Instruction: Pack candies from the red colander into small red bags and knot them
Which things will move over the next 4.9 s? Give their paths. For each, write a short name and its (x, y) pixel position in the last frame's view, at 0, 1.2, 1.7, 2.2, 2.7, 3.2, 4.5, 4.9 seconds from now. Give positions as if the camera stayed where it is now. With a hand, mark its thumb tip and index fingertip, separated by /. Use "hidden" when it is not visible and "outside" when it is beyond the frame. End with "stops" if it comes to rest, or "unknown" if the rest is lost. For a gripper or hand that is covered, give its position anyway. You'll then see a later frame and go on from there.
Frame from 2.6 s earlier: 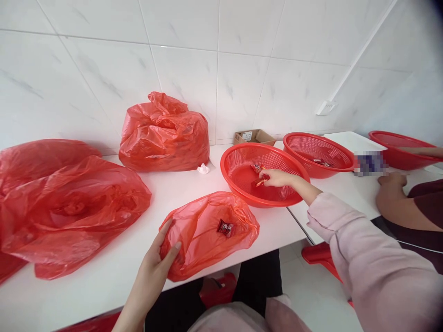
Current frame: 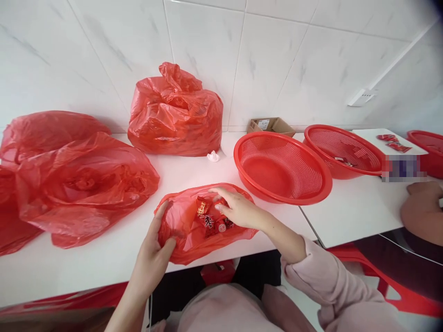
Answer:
small red plastic bag: (203, 224) (203, 223) (199, 232) (214, 251) (212, 238) (198, 238) (208, 244) (211, 228)
left hand: (174, 232)/(168, 201) (168, 232)/(154, 203) (151, 241)/(144, 224) (124, 168)/(111, 125) (177, 195)/(166, 126) (220, 177)/(220, 184) (189, 194)/(211, 189) (167, 218)/(179, 211)
right hand: (221, 203)/(206, 191) (278, 215)/(274, 204) (256, 226)/(252, 222) (316, 163)/(328, 149) (268, 172)/(267, 153) (214, 171)/(206, 158) (217, 190)/(203, 185) (264, 195)/(266, 209)

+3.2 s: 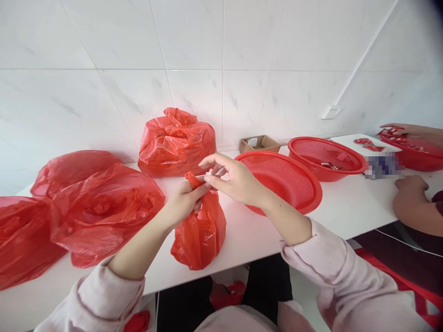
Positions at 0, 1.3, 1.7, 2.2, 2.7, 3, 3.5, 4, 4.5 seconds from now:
small red plastic bag: (199, 231) (208, 238) (210, 225) (216, 247) (218, 238) (216, 240) (218, 238) (217, 239) (217, 235)
left hand: (213, 184)/(215, 190) (192, 202)/(208, 195) (176, 222)/(185, 215) (192, 214)/(208, 208) (209, 232)/(215, 219) (204, 238)/(210, 228) (205, 236)/(208, 227) (206, 235)/(209, 227) (199, 234)/(208, 230)
right hand: (208, 180)/(201, 171) (212, 194)/(202, 193) (247, 195)/(252, 207) (236, 189)/(233, 197) (228, 216)/(221, 213) (236, 213)/(231, 211) (238, 219)/(234, 217) (235, 220)/(233, 220) (240, 219)/(235, 223)

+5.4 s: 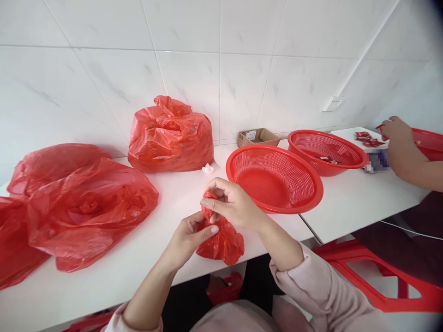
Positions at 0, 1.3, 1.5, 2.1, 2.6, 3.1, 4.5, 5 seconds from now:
small red plastic bag: (220, 239) (215, 236) (210, 225) (209, 244) (201, 250) (201, 252) hidden hidden
left hand: (217, 227)/(219, 222) (209, 216)/(213, 215) (212, 225)/(213, 218) (211, 233)/(201, 222) (204, 226)/(206, 214) (207, 243)/(210, 238) unknown
right hand: (203, 200)/(210, 199) (229, 205)/(228, 207) (230, 220)/(230, 221) (213, 231)/(211, 223) (213, 227)/(209, 224) (212, 241)/(214, 242) (221, 245)/(221, 247) (221, 244)/(220, 246)

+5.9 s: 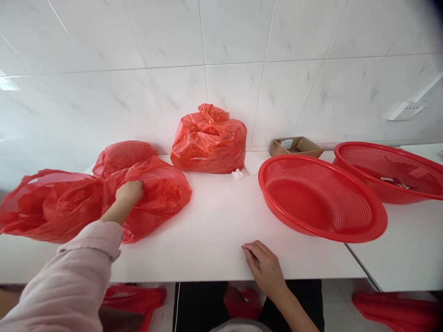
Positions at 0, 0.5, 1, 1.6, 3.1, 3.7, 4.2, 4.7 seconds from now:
red plastic colander: (389, 172) (389, 172) (389, 172) (389, 172) (389, 172) (389, 172) (389, 172) (400, 170)
small red plastic bag: (144, 189) (221, 227) (226, 226) (242, 259) (228, 249) (240, 264) (243, 266) (240, 291)
left hand: (150, 177)/(148, 183) (216, 222)/(216, 223) (183, 218)/(177, 221) (209, 250)/(212, 231) (203, 239)/(200, 223) (212, 251)/(216, 240) (205, 242)/(205, 239) (213, 222)/(211, 218)
right hand: (249, 251)/(242, 252) (231, 243)/(232, 222) (287, 237)/(286, 235) (283, 238)/(280, 245) (244, 248)/(236, 233) (284, 249)/(278, 247) (326, 256)/(325, 261) (404, 188)/(419, 180)

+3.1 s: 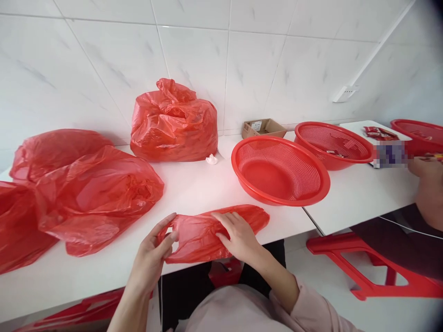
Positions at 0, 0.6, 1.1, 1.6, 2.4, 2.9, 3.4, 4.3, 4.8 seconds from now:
red plastic colander: (334, 146) (334, 146) (334, 146) (338, 143) (302, 174) (270, 202) (267, 171) stops
red plastic colander: (280, 171) (280, 171) (280, 171) (280, 171) (323, 157) (352, 148) stops
small red plastic bag: (208, 234) (219, 245) (223, 246) (225, 269) (276, 249) (259, 267) (234, 266) (214, 230) (211, 228)
left hand: (179, 231)/(174, 216) (189, 241)/(193, 230) (181, 234)/(181, 230) (187, 212)/(187, 209) (279, 184)/(276, 179) (228, 243)/(226, 245) (195, 225)/(191, 224) (193, 241)/(195, 223) (182, 231)/(183, 226)
right hand: (222, 230)/(213, 218) (256, 223)/(251, 223) (289, 222)/(288, 226) (342, 158)/(351, 150) unknown

